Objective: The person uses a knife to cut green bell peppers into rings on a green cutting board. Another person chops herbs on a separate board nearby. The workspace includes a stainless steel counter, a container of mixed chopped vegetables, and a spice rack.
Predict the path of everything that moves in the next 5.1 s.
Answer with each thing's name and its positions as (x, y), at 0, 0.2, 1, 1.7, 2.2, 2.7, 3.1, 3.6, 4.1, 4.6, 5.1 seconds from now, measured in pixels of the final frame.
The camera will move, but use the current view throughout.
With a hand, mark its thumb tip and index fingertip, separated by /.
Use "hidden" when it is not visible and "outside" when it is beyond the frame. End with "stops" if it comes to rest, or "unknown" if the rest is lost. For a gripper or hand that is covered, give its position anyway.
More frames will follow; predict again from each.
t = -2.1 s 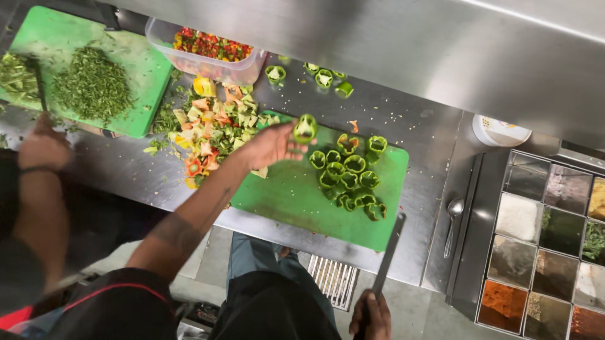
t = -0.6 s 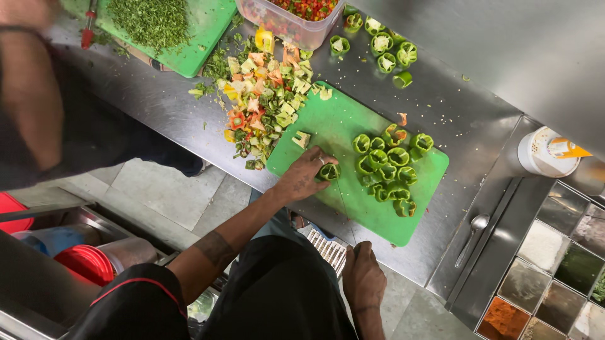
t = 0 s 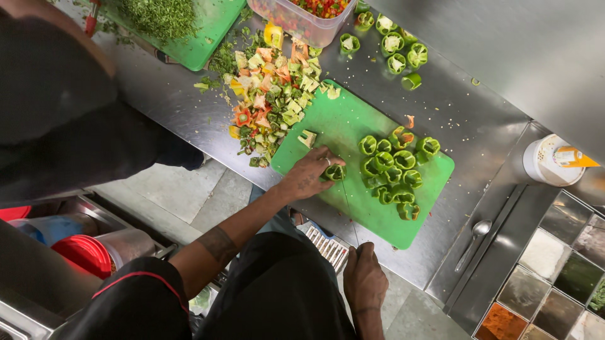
black-handled knife: (354, 231) (350, 228) (347, 220) (346, 207) (344, 197) (341, 208) (342, 208) (337, 211) (335, 213) (335, 212) (331, 201)
green bell pepper piece: (334, 172) (333, 173) (331, 157) (330, 161) (330, 158) (340, 168) (342, 170) (325, 157) (328, 160) stops
left hand: (333, 184)/(343, 162) (333, 183)/(343, 162) (332, 165)/(336, 148) (327, 173)/(334, 163) (330, 165)/(331, 156) (306, 145)/(308, 141) (339, 181)/(346, 163) (318, 160)/(321, 150) (312, 163)/(313, 162) (319, 164)/(318, 163) (317, 166)/(320, 167)
right hand: (352, 249)/(360, 254) (347, 246)/(355, 252) (347, 248)/(350, 255) (343, 230)/(343, 241) (341, 221)/(339, 229) (338, 225)/(332, 234) (336, 224)/(334, 234) (335, 226)/(330, 235) (334, 228)/(326, 238) (336, 226)/(324, 237) (333, 215)/(323, 225)

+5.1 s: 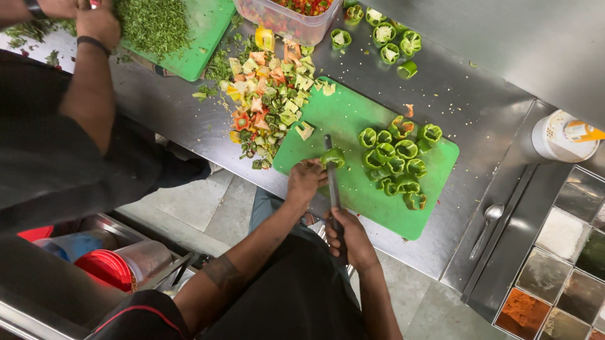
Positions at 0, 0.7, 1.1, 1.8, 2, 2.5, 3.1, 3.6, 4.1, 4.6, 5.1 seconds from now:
black-handled knife: (335, 196) (348, 200) (367, 185) (400, 225) (395, 220) (411, 217) (405, 232) (371, 230) (347, 216) (348, 205) (339, 195)
green bell pepper piece: (332, 159) (363, 121) stops
green bell pepper piece: (340, 39) (340, 39) (340, 39) (340, 39) (340, 39) (340, 39) (338, 101) (335, 157) (334, 160) (334, 147) (327, 141)
left hand: (319, 163)/(322, 164) (315, 136)/(321, 138) (314, 144)/(318, 144) (332, 170)/(339, 165) (294, 123)/(294, 118) (334, 180)/(340, 173) (346, 43)/(360, 21) (338, 175)/(351, 145) (331, 173)/(332, 148) (334, 148)/(339, 141) (329, 149)/(330, 131)
right hand: (337, 210)/(329, 221) (345, 216)/(343, 224) (361, 222)/(354, 214) (386, 246)/(380, 239) (382, 244)/(376, 240) (396, 240)/(389, 235) (387, 256)/(384, 249) (364, 250)/(363, 255) (343, 232)/(349, 234) (345, 230)/(349, 236) (333, 216)/(336, 225)

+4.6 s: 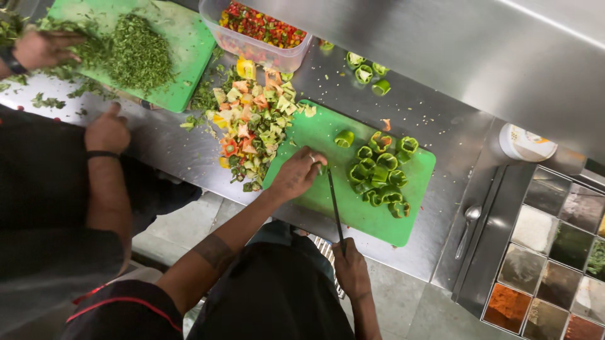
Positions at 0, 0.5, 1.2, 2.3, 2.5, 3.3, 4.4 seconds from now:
black-handled knife: (337, 219) (328, 211) (329, 218) (321, 208) (317, 208) (313, 211) (319, 215)
left hand: (319, 167)/(323, 161) (314, 169)/(314, 152) (315, 179)/(319, 162) (304, 176)/(305, 167) stops
right hand: (336, 244)/(341, 249) (323, 231)/(327, 240) (326, 239)/(333, 243) (316, 226)/(315, 236) (313, 228)/(311, 238) (313, 222)/(306, 231) (318, 228)/(313, 237)

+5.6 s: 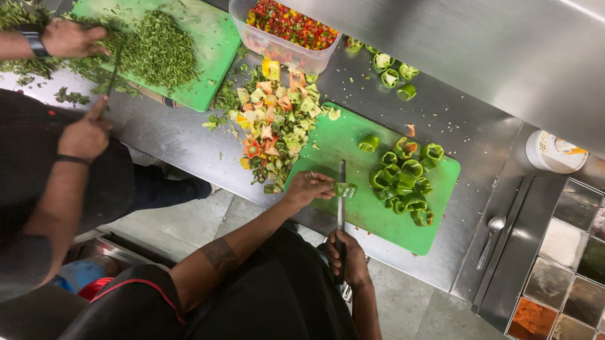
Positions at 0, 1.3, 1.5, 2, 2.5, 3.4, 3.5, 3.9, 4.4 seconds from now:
black-handled knife: (340, 217) (399, 191) (408, 193) (404, 193) (405, 195) (379, 241) (377, 245) (362, 239) (360, 241)
green bell pepper piece: (345, 190) (392, 179) (415, 173) (418, 170) (415, 171) (408, 142) stops
green bell pepper piece: (383, 62) (383, 62) (383, 62) (383, 62) (383, 62) (386, 77) (387, 78) (388, 86) (352, 181)
left hand: (330, 184)/(330, 182) (371, 179)/(372, 169) (361, 188)/(367, 179) (377, 171)/(380, 162) (411, 182)/(416, 162) (387, 100)/(385, 81) (378, 82)/(378, 76) (380, 99)/(379, 83) (344, 193)/(352, 174)
right hand: (340, 230)/(334, 241) (404, 196)/(393, 206) (418, 194)/(408, 203) (413, 190)/(407, 196) (401, 201)/(388, 206) (372, 266)/(370, 260) (371, 271)/(370, 263) (355, 276)/(354, 264) (354, 261)/(355, 266)

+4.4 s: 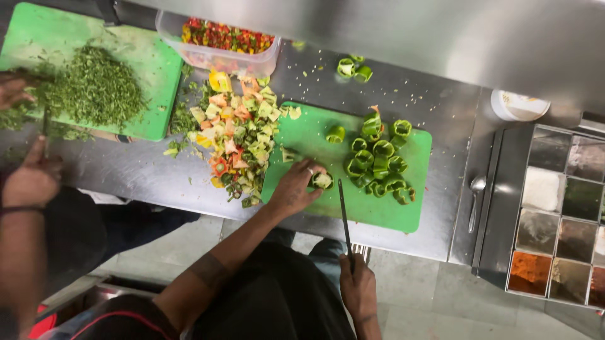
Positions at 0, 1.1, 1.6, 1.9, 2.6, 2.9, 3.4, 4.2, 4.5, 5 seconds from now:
black-handled knife: (347, 234) (335, 225) (339, 212) (337, 211) (334, 209) (331, 208) (330, 213) (319, 208) (322, 217) (327, 217)
green bell pepper piece: (321, 179) (321, 177) (324, 164) (321, 164) (324, 171) (324, 170) (331, 171) (319, 177) (320, 177) (326, 179)
left hand: (320, 191)/(322, 171) (321, 185)/(321, 168) (321, 170)/(326, 155) (320, 171)/(319, 154) (317, 180)/(324, 161) (318, 178)/(320, 160) (317, 178)/(317, 161) (302, 177)/(301, 165) (301, 173)/(300, 166) (302, 176)/(303, 171)
right hand: (344, 256)/(346, 260) (332, 246)/(336, 252) (339, 241)/(343, 247) (338, 241)/(343, 248) (332, 224)/(328, 236) (327, 221)/(324, 232) (329, 228)/(324, 240) (318, 219)/(313, 231) (324, 228)/(317, 241) (329, 222)/(322, 239)

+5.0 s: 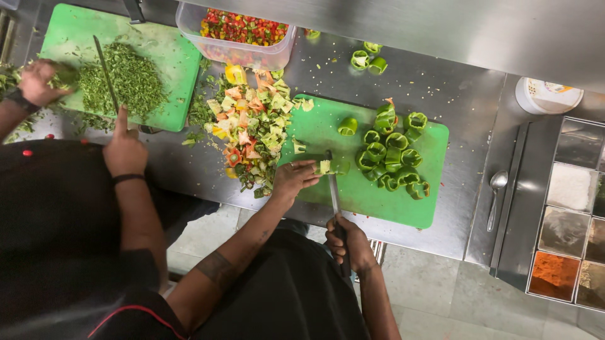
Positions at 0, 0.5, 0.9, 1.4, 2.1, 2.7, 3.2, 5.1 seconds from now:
black-handled knife: (337, 208) (335, 199) (328, 188) (314, 188) (373, 203) (376, 206) (361, 216) hidden
green bell pepper piece: (335, 167) (339, 168) (335, 167) (350, 155) stops
left hand: (313, 167)/(314, 163) (319, 169)/(320, 167) (317, 172)/(319, 169) (324, 183)/(323, 180) (320, 147)/(325, 136) (301, 168)/(292, 145) (311, 222)/(310, 188) (316, 134)/(311, 113)
right hand: (339, 213)/(331, 230) (338, 204)/(329, 219) (330, 193)/(322, 208) (319, 193)/(312, 214) (367, 216)/(362, 226) (375, 228)/(373, 230) (336, 236)/(338, 239) unknown

